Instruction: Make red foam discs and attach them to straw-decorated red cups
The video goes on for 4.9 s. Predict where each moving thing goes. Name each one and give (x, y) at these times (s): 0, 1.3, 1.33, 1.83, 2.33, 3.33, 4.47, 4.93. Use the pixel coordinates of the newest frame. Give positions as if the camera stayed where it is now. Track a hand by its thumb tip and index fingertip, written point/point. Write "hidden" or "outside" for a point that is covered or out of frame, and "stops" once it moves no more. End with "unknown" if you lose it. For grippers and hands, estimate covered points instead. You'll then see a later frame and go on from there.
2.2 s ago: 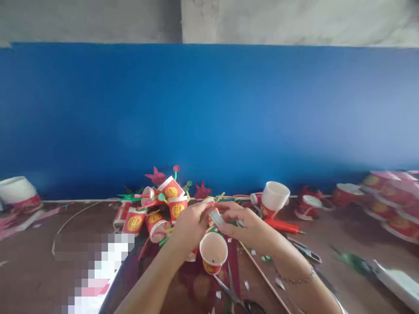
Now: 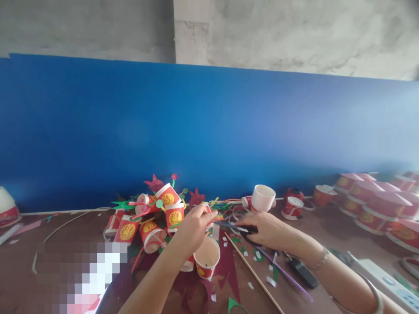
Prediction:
bunch of orange, yellow and green straws: (208, 218) (187, 275) (186, 280) (203, 285) (211, 277) (230, 253) (210, 244) (214, 243)
black-handled scissors: (236, 227) (234, 238) (235, 238) hidden hidden hidden hidden hidden
left hand: (204, 219)/(220, 215) (212, 229)/(214, 242) (212, 232)/(214, 242) (220, 251)/(218, 261) (221, 258)/(224, 262) unknown
right hand: (250, 233)/(234, 228) (238, 247)/(238, 236) (238, 247)/(238, 237) (212, 240)/(213, 255) (214, 233)/(213, 245) (226, 233)/(221, 238) (213, 246)/(201, 231) (211, 256)/(200, 241)

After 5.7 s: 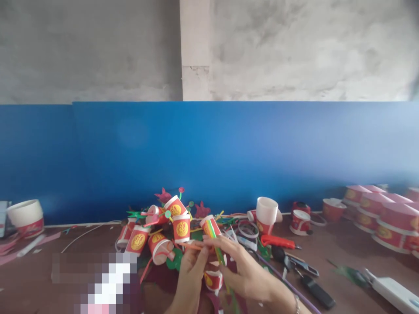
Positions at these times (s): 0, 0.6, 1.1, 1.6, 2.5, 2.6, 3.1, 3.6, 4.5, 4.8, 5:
bunch of orange, yellow and green straws: (219, 253) (218, 265) (214, 260) (217, 251) (212, 258) (211, 260) (215, 263) (218, 265) stops
left hand: (209, 246)/(210, 247) (213, 247)/(212, 248) (211, 247)/(208, 254) (209, 246)/(207, 253) (215, 248)/(216, 249) (212, 244)/(212, 252) (217, 251)/(216, 261) (224, 260)/(221, 261) (212, 252)/(207, 264) (212, 253)/(210, 264) (214, 255)/(212, 271)
right hand: (228, 269)/(203, 241) (224, 260)/(202, 243) (218, 252)/(212, 251) (219, 245)/(217, 242) (221, 254)/(216, 255) (217, 255)/(213, 254) (215, 251)/(217, 258) unknown

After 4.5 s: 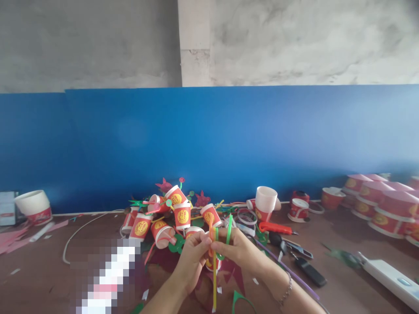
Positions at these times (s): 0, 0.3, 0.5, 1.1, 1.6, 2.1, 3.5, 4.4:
red paper cup with yellow emblem: (213, 260) (213, 260) (213, 260) (213, 248) (211, 248) (210, 250) (209, 249) (209, 253)
bunch of orange, yellow and green straws: (215, 249) (217, 249) (218, 250) (228, 224) (226, 231) (223, 237) (221, 242) (218, 241)
left hand: (211, 237)/(207, 248) (211, 238)/(209, 248) (213, 240)/(212, 254) (220, 260)/(203, 225) (213, 250)/(201, 229) (216, 253)/(199, 232) (219, 258)/(197, 230) (219, 259)/(202, 230)
right hand: (210, 243)/(213, 252) (212, 238)/(213, 246) (213, 240)/(209, 246) (226, 216)/(226, 225) (219, 229)/(217, 233) (215, 235)/(212, 236) (214, 240)/(211, 241) (211, 241)/(209, 242)

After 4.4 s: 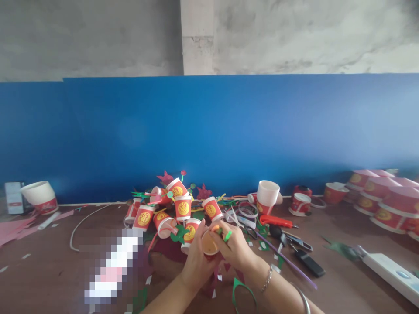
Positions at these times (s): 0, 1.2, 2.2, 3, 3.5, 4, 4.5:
bunch of orange, yellow and green straws: (219, 233) (222, 228) (227, 226) (224, 231) stops
left hand: (220, 250)/(203, 222) (216, 250)/(212, 231) (228, 258)/(219, 227) (227, 251)/(218, 226) (227, 253)/(216, 228) stops
right hand: (212, 232)/(210, 234) (215, 228)/(214, 232) (216, 224)/(215, 229) (217, 226)/(218, 231) (217, 230)/(214, 239) (218, 233)/(220, 246) (218, 234)/(214, 238)

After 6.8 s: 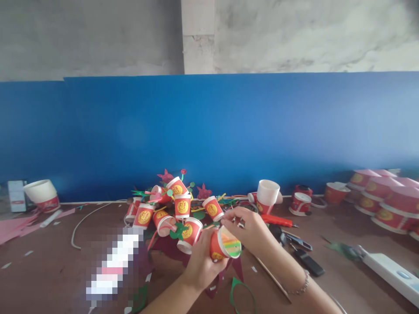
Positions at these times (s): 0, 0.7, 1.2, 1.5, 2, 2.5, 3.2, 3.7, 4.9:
red paper cup with yellow emblem: (225, 244) (221, 250) (224, 253) (226, 255) (220, 248) (216, 244) (213, 240) (210, 239) (218, 237)
bunch of orange, yellow and green straws: (230, 245) (233, 250) (236, 254) (225, 254) (219, 231) (216, 229) (216, 229) (214, 232) (219, 223)
right hand: (224, 222)/(222, 226) (224, 231)/(224, 238) (221, 233)/(222, 237) (220, 228)/(225, 238) (227, 206)/(229, 215) (222, 222)/(217, 216) (225, 226)/(219, 221) (221, 233)/(212, 233) (231, 226)/(226, 228)

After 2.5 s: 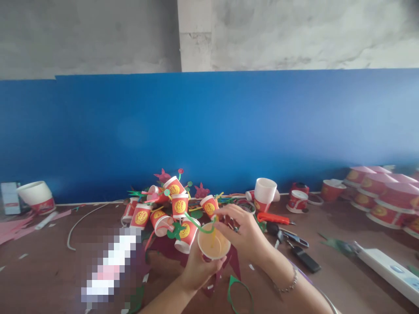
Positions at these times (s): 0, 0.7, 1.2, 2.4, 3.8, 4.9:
left hand: (225, 256)/(213, 227) (223, 249)/(214, 226) (217, 245)/(210, 229) (220, 249)/(211, 222) (214, 240)/(211, 226) (211, 236)/(205, 222)
right hand: (218, 221)/(213, 215) (222, 225)/(215, 220) (218, 232)/(209, 232) (228, 225)/(223, 226) (220, 232)/(219, 243) (219, 228)/(213, 227)

